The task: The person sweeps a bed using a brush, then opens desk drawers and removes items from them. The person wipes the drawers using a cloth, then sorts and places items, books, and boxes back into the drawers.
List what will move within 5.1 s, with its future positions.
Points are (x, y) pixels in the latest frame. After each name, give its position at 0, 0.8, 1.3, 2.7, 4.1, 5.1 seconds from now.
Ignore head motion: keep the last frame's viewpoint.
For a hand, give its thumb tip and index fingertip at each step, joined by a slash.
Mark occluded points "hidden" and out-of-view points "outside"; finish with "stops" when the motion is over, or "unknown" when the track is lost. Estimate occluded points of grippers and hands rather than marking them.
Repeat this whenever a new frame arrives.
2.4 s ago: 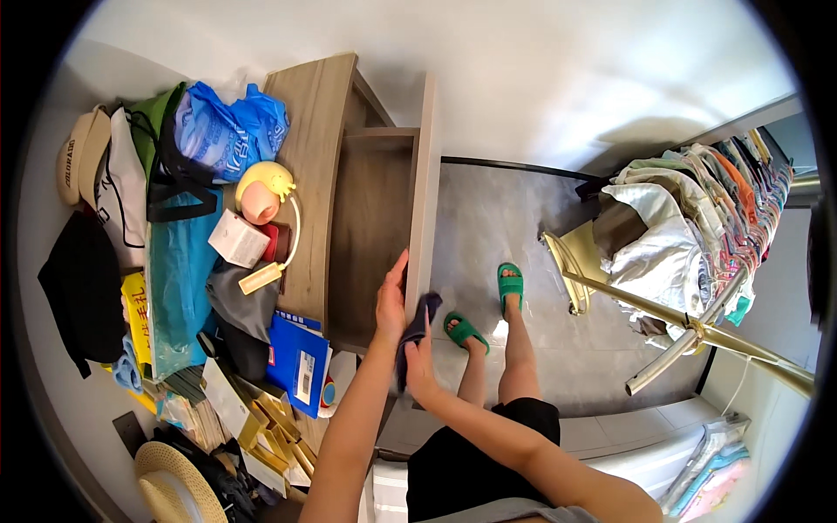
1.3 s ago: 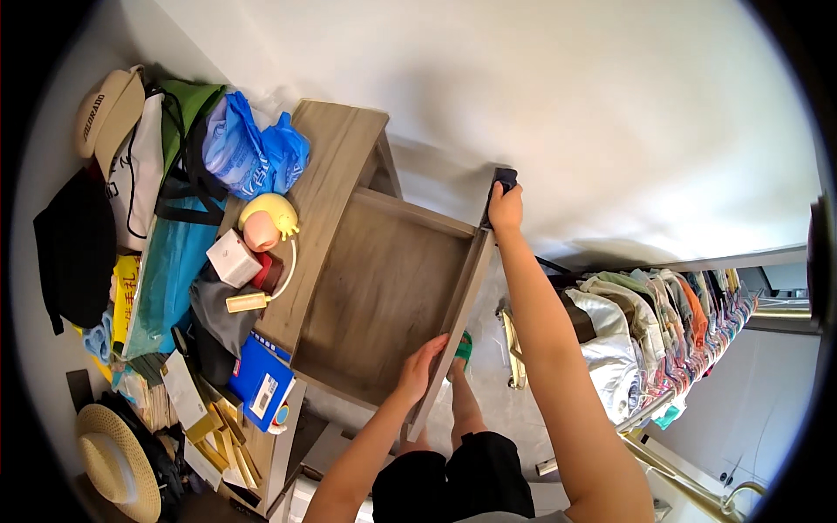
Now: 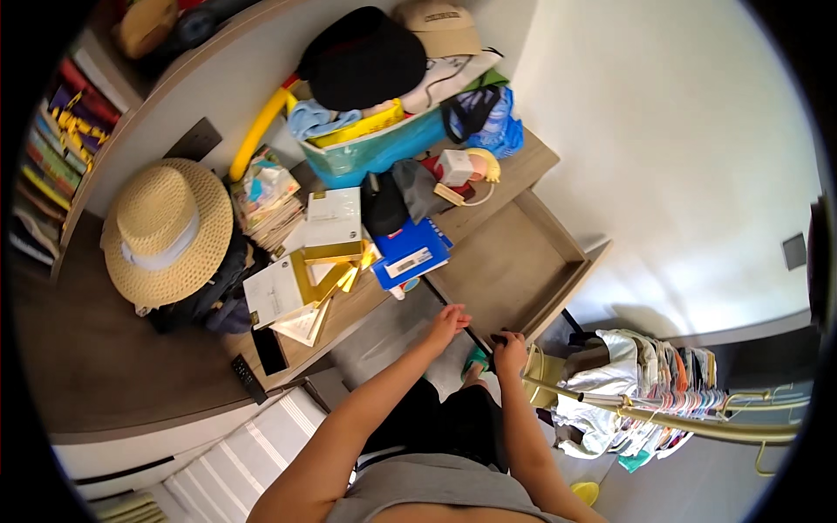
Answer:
dark cleaning cloth: (498, 343) (266, 355) hidden (242, 344) stops
white and gold flat box: (333, 222) (333, 222) (333, 222) (424, 276) (549, 223) (535, 207)
white and gold flat box: (279, 290) (279, 290) (284, 287) (334, 228) (529, 228) (523, 218)
left hand: (458, 305)/(466, 305) (266, 354)/(255, 356) (287, 321)/(281, 327) (368, 259)/(335, 236) (539, 259)/(519, 248) (379, 290)/(379, 286)
right hand: (503, 342)/(503, 332) (333, 289)/(338, 295) (340, 273)/(346, 277) (463, 296)/(458, 286) (541, 260)/(550, 251) (425, 255)/(420, 251)

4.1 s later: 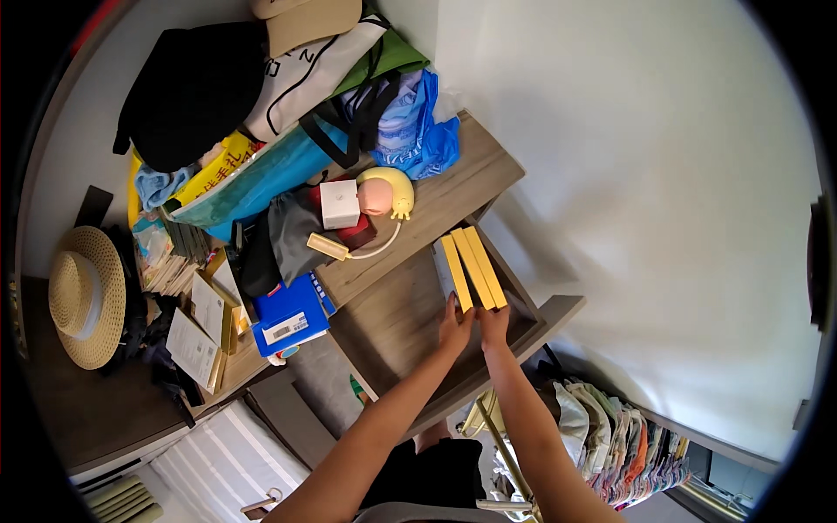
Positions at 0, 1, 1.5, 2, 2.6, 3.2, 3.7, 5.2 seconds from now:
white and gold flat box: (480, 268) (460, 243) stops
white and gold flat box: (452, 272) (450, 250) stops
white and gold flat box: (192, 345) (192, 345) (190, 342) (177, 343) (181, 341) (187, 353) (196, 354) (417, 300)
white and gold flat box: (212, 310) (212, 310) (214, 311) (196, 322) (190, 330) (197, 338) (211, 343) (434, 292)
white and gold flat box: (228, 281) (228, 281) (228, 281) (228, 281) (239, 290) (204, 326) (222, 335) (448, 283)
left hand: (467, 308)/(445, 289) (251, 358)/(251, 353) (215, 365)/(188, 368) (208, 364)/(186, 353) (217, 354)/(193, 344) (220, 357)/(227, 347) (220, 359)/(231, 350) (445, 334)/(430, 308)
right hand: (474, 305)/(492, 289) (297, 319)/(294, 313) (241, 331)/(247, 301) (223, 352)/(221, 333) (253, 308)/(268, 291) (225, 364)/(226, 330) (240, 375)/(243, 338) (433, 334)/(444, 299)

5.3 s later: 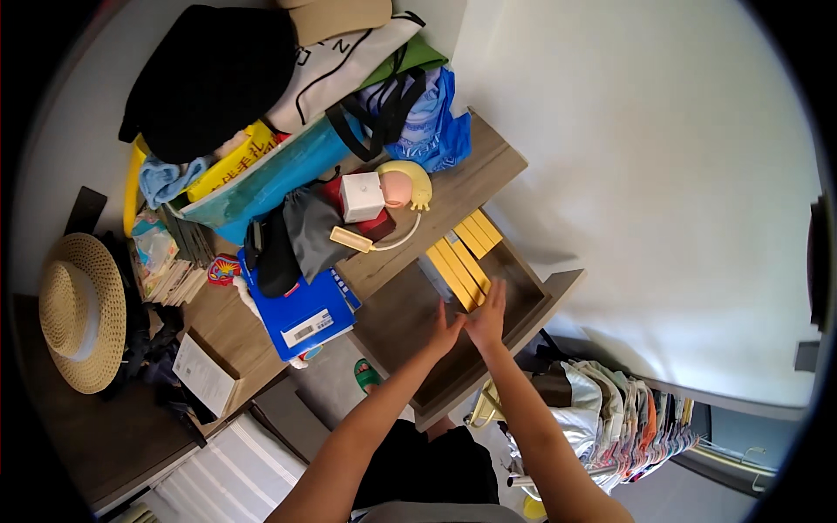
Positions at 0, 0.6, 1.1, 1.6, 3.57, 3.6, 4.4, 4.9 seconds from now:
white and gold flat box: (446, 277) (456, 260) stops
white and gold flat box: (459, 271) (463, 255) stops
white and gold flat box: (469, 263) (471, 249) stops
white and gold flat box: (205, 374) (205, 374) (205, 374) (217, 360) (446, 267) stops
small white cube box: (362, 196) (362, 196) (362, 196) (362, 196) (387, 194) (390, 193) (467, 288) (495, 264)
small yellow and pink lamp: (404, 186) (404, 186) (404, 186) (404, 186) (423, 189) (427, 187) (552, 290) (542, 301)
left hand: (472, 318)/(451, 299) (454, 304)/(441, 284) (268, 375)/(258, 368) (245, 376)/(238, 371) (387, 223)/(372, 186) (389, 218)/(374, 177) (468, 295)/(438, 276) (495, 264)/(463, 261)
right hand: (474, 315)/(502, 285) (464, 288)/(471, 258) (321, 341)/(313, 337) (267, 379)/(255, 353) (445, 234)/(452, 225) (443, 226)/(450, 219) (564, 310)/(560, 312) (558, 319)/(553, 322)

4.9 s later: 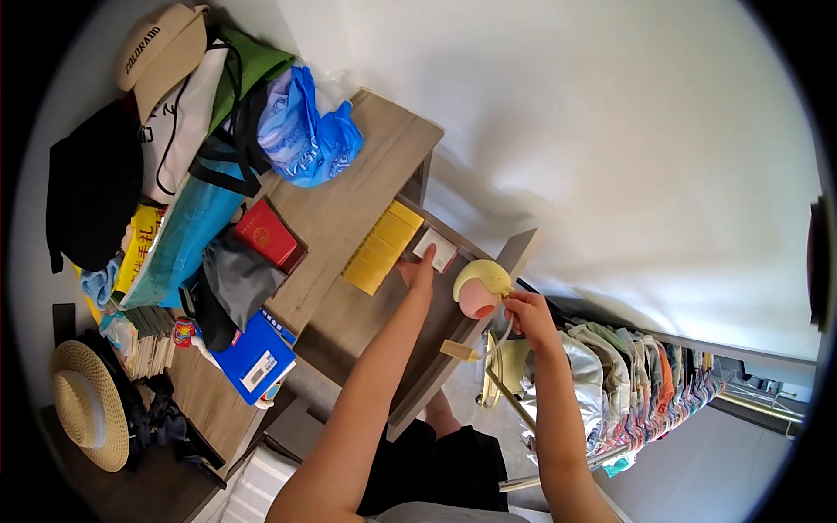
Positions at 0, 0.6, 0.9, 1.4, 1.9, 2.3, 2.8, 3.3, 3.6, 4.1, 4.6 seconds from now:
small yellow and pink lamp: (481, 289) (455, 275) (457, 273) (453, 282) stops
stack of blue books with red felt craft: (254, 357) (254, 357) (254, 357) (254, 357) (258, 342) (260, 352) (219, 385) (208, 398) (222, 386) (238, 382) (198, 403)
black oval case: (214, 322) (214, 322) (214, 322) (214, 322) (214, 322) (226, 321) (195, 354) (193, 366) (211, 348) (223, 341) (207, 344)
left hand: (436, 249)/(404, 254) (441, 285)/(437, 273) (450, 299)/(450, 289) (390, 317)/(393, 308) (232, 336)/(227, 331) (240, 350)/(228, 347) (210, 388)/(209, 379) (190, 409)/(190, 399) (191, 408)/(189, 399) (212, 386)/(216, 378) (202, 408)/(188, 399)
right hand: (511, 302)/(507, 305) (467, 274)/(466, 275) (468, 265)/(468, 265) (464, 264)/(482, 255) (295, 312)/(306, 298) (277, 343)/(293, 327) (242, 378)/(252, 363) (239, 389)/(244, 379) (258, 370)/(262, 357) (266, 379)/(266, 363) (224, 356)/(242, 335)

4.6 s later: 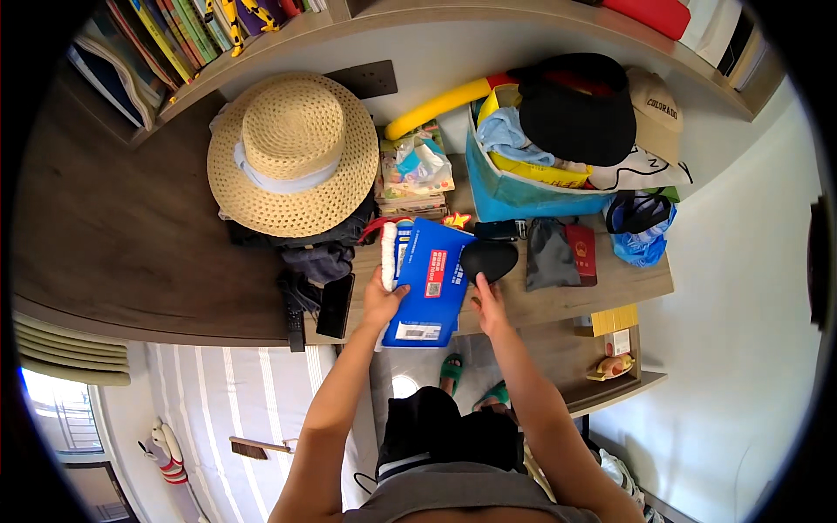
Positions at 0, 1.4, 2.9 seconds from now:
stack of blue books with red felt craft: (426, 284) (441, 289) (534, 343)
left hand: (408, 287)/(399, 267) (416, 305)/(410, 292) (493, 360)/(498, 346)
right hand: (477, 277)/(484, 274) (465, 302)/(465, 293) (556, 374)/(564, 346)

